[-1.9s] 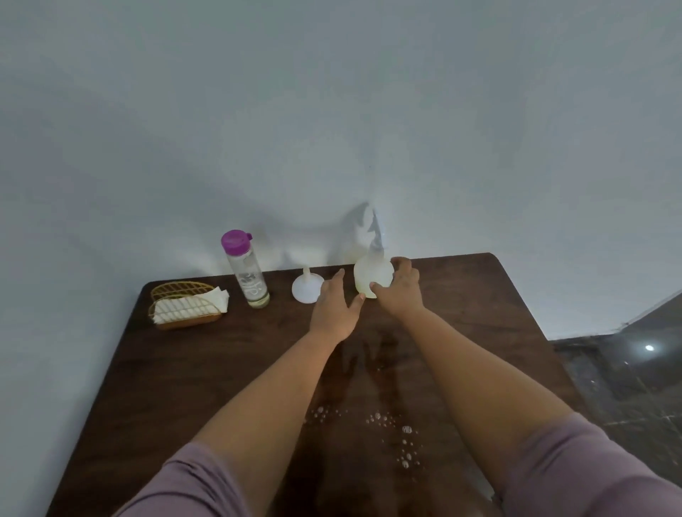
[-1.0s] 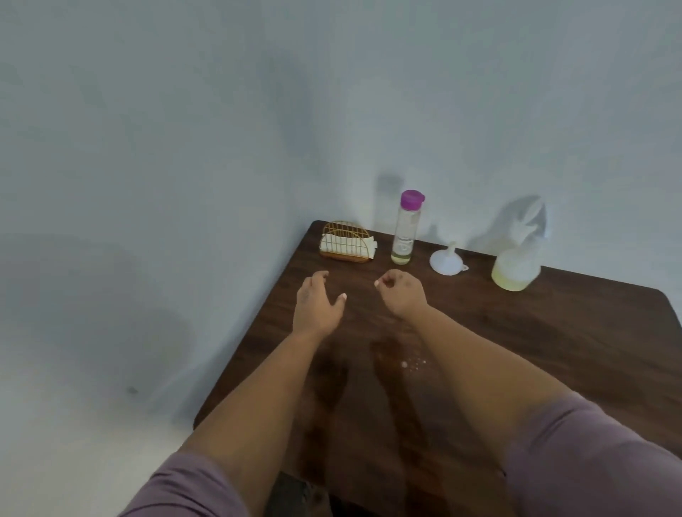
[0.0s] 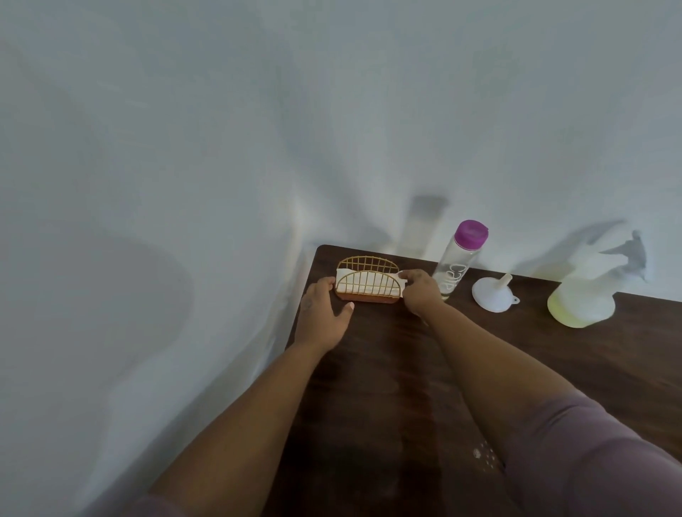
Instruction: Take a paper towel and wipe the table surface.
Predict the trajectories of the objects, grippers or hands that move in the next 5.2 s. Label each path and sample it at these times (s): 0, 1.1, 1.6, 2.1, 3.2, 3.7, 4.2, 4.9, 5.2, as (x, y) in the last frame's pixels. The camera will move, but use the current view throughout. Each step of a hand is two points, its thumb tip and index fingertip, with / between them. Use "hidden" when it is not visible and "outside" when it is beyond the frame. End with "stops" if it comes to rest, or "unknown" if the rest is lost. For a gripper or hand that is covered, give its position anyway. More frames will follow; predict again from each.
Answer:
white paper towel: (382, 281) (438, 310) (558, 454) outside (584, 423) (448, 423) (554, 429) (603, 455) (506, 480)
left hand: (351, 303)/(332, 276) (437, 301)/(431, 309) (548, 435)/(543, 446) (542, 508)/(540, 508) (432, 452)/(426, 438) (427, 421)/(420, 407) (432, 416)/(426, 401) (443, 416)/(436, 403) (474, 433)/(465, 417)
right hand: (412, 291)/(400, 274) (458, 273)/(477, 264) (564, 432)/(549, 422) outside/(671, 516) (553, 440)/(578, 408) (426, 465)/(443, 410) (508, 439)/(554, 415) (585, 450)/(643, 448) (518, 506)/(504, 469)

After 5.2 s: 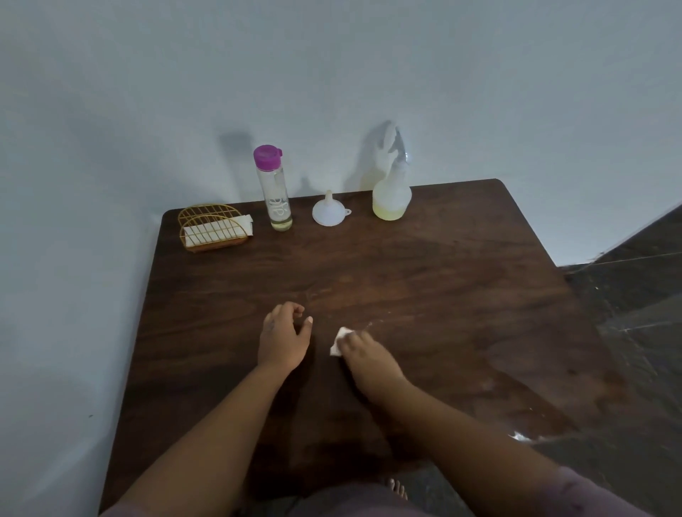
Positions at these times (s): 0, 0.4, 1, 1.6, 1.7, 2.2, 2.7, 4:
white paper towel: (341, 342) (463, 339) (450, 296) (378, 316) (422, 300) (383, 368) (314, 436) (318, 407)
left hand: (308, 316)/(302, 308) (338, 342)/(331, 333) (317, 361)/(308, 352) (290, 357)/(283, 351) (292, 361)/(285, 355) (304, 378)/(298, 373) (279, 412)/(274, 408) (271, 394)/(268, 386)
right hand: (349, 356)/(340, 336) (475, 345)/(474, 337) (452, 301)/(456, 305) (389, 324)/(381, 311) (437, 308)/(425, 294) (386, 365)/(377, 354) (327, 434)/(315, 422) (335, 412)/(324, 405)

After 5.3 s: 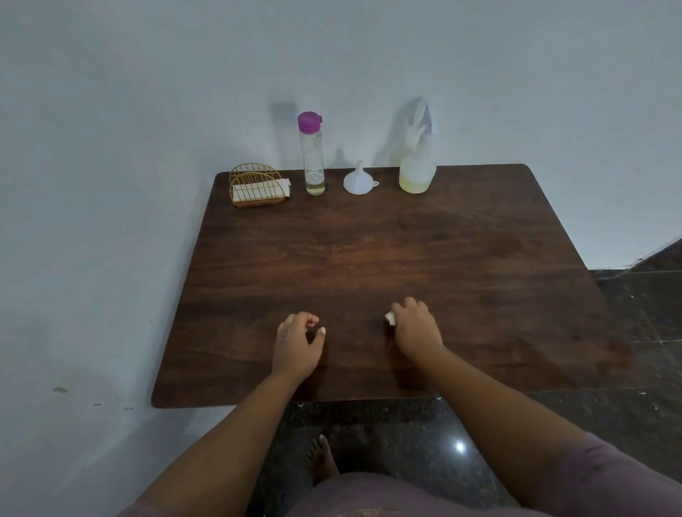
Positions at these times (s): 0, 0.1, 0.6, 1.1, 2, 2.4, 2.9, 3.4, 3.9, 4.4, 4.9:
white paper towel: (390, 319) (366, 354) (384, 313) (427, 302) (332, 366) (325, 387) (336, 361) (425, 290) (439, 260) (412, 275) (447, 334)
left hand: (321, 328)/(317, 323) (323, 323)/(319, 317) (329, 316)/(327, 311) (324, 302)/(322, 297) (316, 316)/(315, 312) (311, 331)/(309, 328) (307, 328)/(307, 329) (330, 324)/(328, 314) (347, 311)/(330, 270) (336, 313)/(330, 270) (349, 373)/(353, 326)
right hand: (402, 319)/(396, 308) (371, 347)/(366, 342) (386, 322)/(384, 310) (437, 303)/(431, 290) (335, 365)/(330, 356) (330, 398)/(326, 393) (342, 365)/(338, 356) (431, 295)/(430, 286) (446, 269)/(445, 254) (421, 289)/(415, 276) (350, 374)/(343, 363)

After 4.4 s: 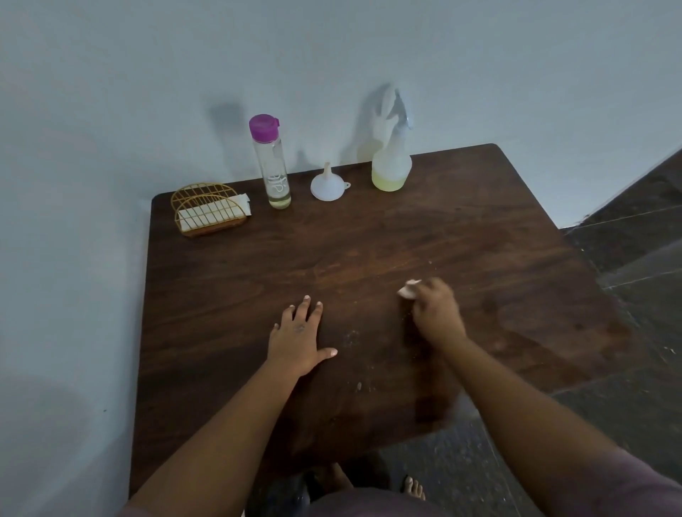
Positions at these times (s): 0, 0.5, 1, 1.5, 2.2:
white paper towel: (409, 289) (462, 353) (533, 441) (632, 362) (618, 236)
left hand: (335, 350)/(318, 299) (366, 422)/(361, 369) (514, 453)/(489, 407) (584, 355)/(560, 320) (599, 224)/(582, 203)
right hand: (423, 305)/(413, 290) (367, 422)/(355, 409) (528, 444)/(539, 443) (620, 362)/(631, 360) (623, 238)/(618, 235)

